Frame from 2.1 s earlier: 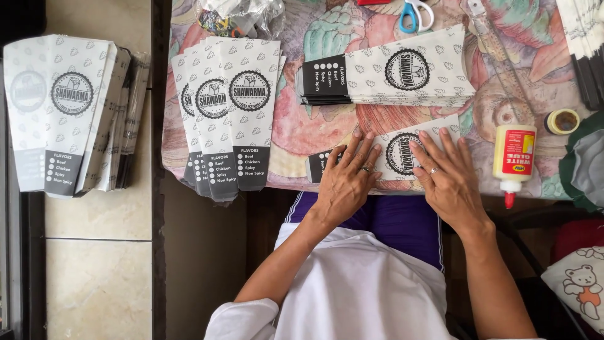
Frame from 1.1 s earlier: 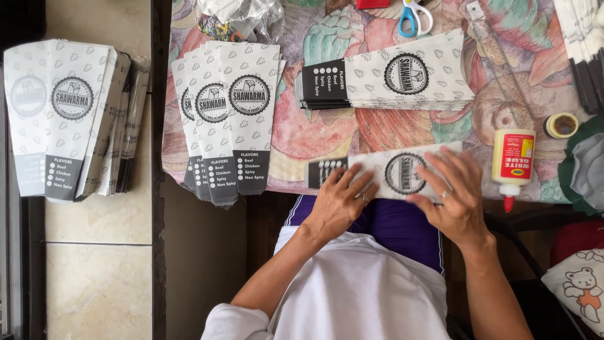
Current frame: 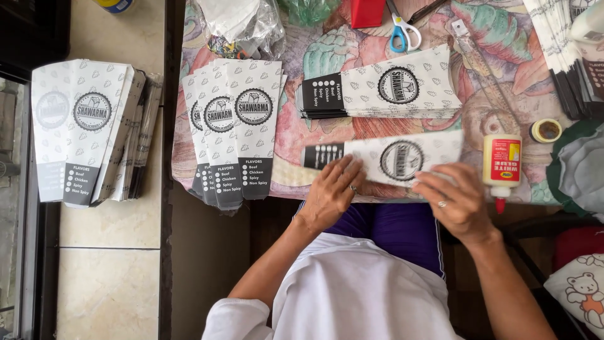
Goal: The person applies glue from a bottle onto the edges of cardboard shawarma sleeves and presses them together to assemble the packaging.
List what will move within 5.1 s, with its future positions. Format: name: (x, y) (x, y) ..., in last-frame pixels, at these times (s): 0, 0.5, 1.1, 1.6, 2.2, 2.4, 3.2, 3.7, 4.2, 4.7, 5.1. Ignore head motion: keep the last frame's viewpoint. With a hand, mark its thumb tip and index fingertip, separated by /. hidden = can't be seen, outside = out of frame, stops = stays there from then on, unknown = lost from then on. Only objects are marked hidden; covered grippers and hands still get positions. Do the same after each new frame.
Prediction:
white glue bottle: (501, 166) (501, 166) (501, 166) (501, 166) (501, 166) (501, 166) (501, 166) (503, 159) (555, 178) (473, 181) (517, 184)
printed shawarma sleeve: (387, 159) (382, 163) (380, 164) (381, 163) (379, 164) (379, 165) (252, 124) (243, 129) stops
printed shawarma sleeve: (381, 88) (381, 88) (381, 88) (381, 88) (381, 88) (381, 88) (392, 116) (391, 162) (391, 164) (391, 160) (394, 158)
left hand: (354, 181)/(365, 171) (369, 201)/(379, 182) (370, 200)/(380, 182) (386, 183)/(386, 183) (318, 169)/(309, 147) (304, 171)/(299, 146) (218, 131)/(199, 121) (363, 178)/(360, 160) (373, 186)/(371, 172) (366, 152)/(361, 160) (366, 146)/(356, 146)
right hand: (415, 188)/(414, 184) (390, 199)/(390, 170) (446, 157)/(439, 132) (399, 174)/(414, 140) (395, 176)/(414, 139) (394, 178)/(420, 138) (413, 122)/(406, 120) (501, 164)/(521, 141) (557, 174)/(579, 153) (466, 184)/(492, 175) (511, 183)/(542, 181)

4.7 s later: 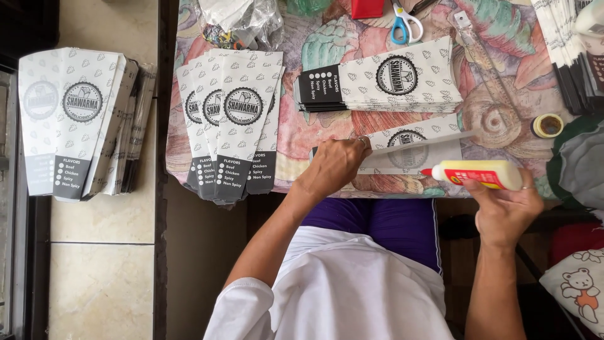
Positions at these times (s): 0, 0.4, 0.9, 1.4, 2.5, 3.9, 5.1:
white glue bottle: (475, 175) (519, 178) (429, 172) (363, 164) (507, 160) stops
printed shawarma sleeve: (392, 154) (395, 152) (393, 146) (392, 146) (391, 150) (387, 155) (379, 181)
left hand: (366, 146)/(361, 154) (366, 140)/(356, 140) (365, 134)/(355, 139) (370, 134)/(361, 137) (381, 166)/(379, 140) (397, 173)/(398, 143) (358, 186)/(371, 190)
right hand: (467, 178)/(494, 169) (512, 177)/(544, 175) (425, 174)/(447, 172) (359, 172)/(377, 158) (416, 164)/(413, 141) (395, 170)/(412, 126) (452, 111)/(457, 86)

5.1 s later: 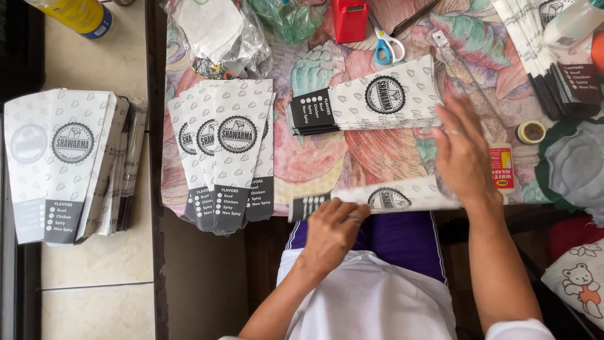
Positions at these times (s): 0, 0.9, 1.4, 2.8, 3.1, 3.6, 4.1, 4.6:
white glue bottle: (500, 172) (500, 172) (500, 172) (501, 186) (447, 187) (357, 188) (494, 164) (478, 168)
printed shawarma sleeve: (373, 200) (222, 159) stops
printed shawarma sleeve: (368, 98) (367, 105) (378, 169) stops
left hand: (353, 207)/(366, 210) (304, 156)/(302, 146) (367, 197)/(362, 176) (356, 161)/(344, 165) (355, 157)/(337, 165) (356, 151)/(350, 156) (365, 180)/(355, 168) (365, 181)/(364, 162)
right hand: (435, 128)/(437, 105) (383, 126)/(384, 105) (428, 176)/(422, 168) (493, 186)/(521, 184) (443, 190)/(464, 187) (354, 196)/(370, 186) (502, 155)/(517, 148) (411, 177)/(407, 165)

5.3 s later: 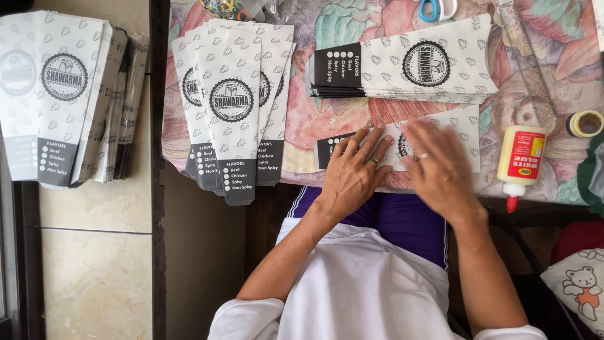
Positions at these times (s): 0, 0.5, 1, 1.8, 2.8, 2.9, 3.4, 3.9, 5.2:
white glue bottle: (520, 161) (520, 161) (520, 161) (520, 161) (572, 183) (554, 185) (530, 179) (485, 176) (522, 155)
printed shawarma sleeve: (400, 146) (401, 148) (402, 149) (231, 115) (237, 118) stops
printed shawarma sleeve: (406, 64) (406, 64) (406, 64) (409, 102) (401, 146) stops
left hand: (391, 165)/(391, 137) (351, 183)/(309, 141) (395, 200)/(404, 160) (209, 127)/(196, 119) (375, 166)/(381, 147) (372, 148)/(372, 151) (372, 139)/(359, 143) (371, 136)/(363, 135) (378, 160)/(374, 143)
right hand: (399, 154)/(398, 126) (408, 163)/(442, 110) (444, 144)/(475, 109) (435, 114)/(426, 110) (581, 184)/outside (551, 187)/(583, 184) (525, 179)/(557, 186) (484, 179)/(511, 175) (535, 149)/(561, 131)

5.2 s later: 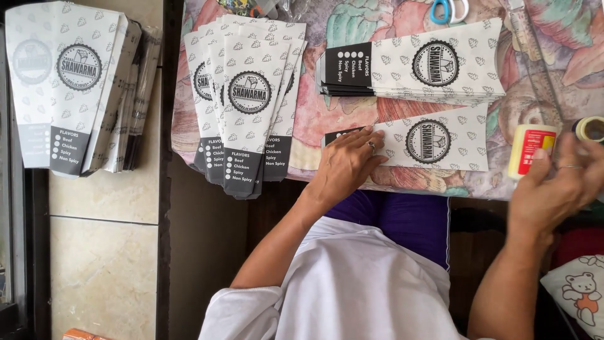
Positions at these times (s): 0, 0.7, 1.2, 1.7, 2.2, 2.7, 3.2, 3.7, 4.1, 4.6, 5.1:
white glue bottle: (529, 156) (531, 160) (531, 160) (531, 160) (531, 160) (531, 160) (531, 160) (531, 160) (527, 162) (566, 183) (491, 176)
printed shawarma sleeve: (411, 143) (409, 144) (411, 142) (411, 143) (409, 143) (409, 143) (322, 133) (237, 110) stops
printed shawarma sleeve: (416, 64) (416, 64) (416, 64) (416, 64) (416, 64) (416, 64) (416, 64) (412, 140) (410, 145) stops
left hand: (385, 156)/(382, 140) (389, 163)/(392, 136) (367, 170)/(359, 133) (407, 194)/(416, 153) (378, 183)/(356, 143) (377, 180)/(409, 147) (294, 146)/(273, 115) (290, 125)/(286, 110) (379, 168)/(379, 146) (374, 166)/(377, 156) (372, 144)/(362, 150)
right hand: (543, 150)/(569, 133) (445, 153)/(436, 138) (415, 154)/(460, 107) (416, 156)/(459, 108) (410, 162)/(466, 105) (410, 159)/(458, 108) (438, 102)/(454, 77) (426, 157)/(424, 151) (517, 165)/(569, 148) (571, 185)/(601, 172) (483, 178)/(513, 178)

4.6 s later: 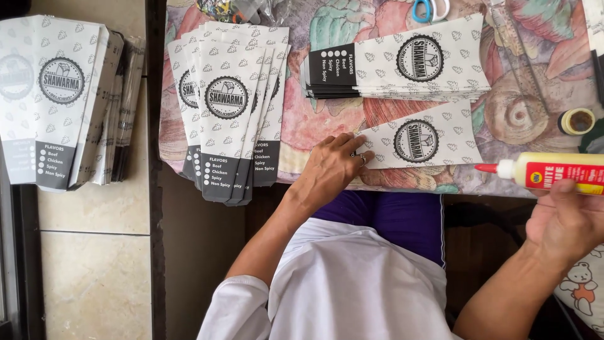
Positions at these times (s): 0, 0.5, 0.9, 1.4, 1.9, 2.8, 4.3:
white glue bottle: (557, 173) (483, 169) (542, 172) (472, 170) (369, 169) (520, 150) (520, 150)
printed shawarma sleeve: (399, 144) (400, 143) (401, 144) (401, 143) (402, 138) (400, 143) (383, 151)
left hand: (366, 164)/(368, 154) (362, 142)/(352, 149) (363, 141)/(353, 142) (360, 138)/(351, 140) (361, 134)/(353, 134) (384, 166)/(381, 133) (363, 189)/(381, 150)
right hand: (562, 175)/(591, 160) (474, 171)/(505, 170) (532, 170)/(572, 175) (470, 171)/(499, 175) (364, 176)/(385, 164) (427, 154)/(422, 143) (406, 156)/(439, 113)

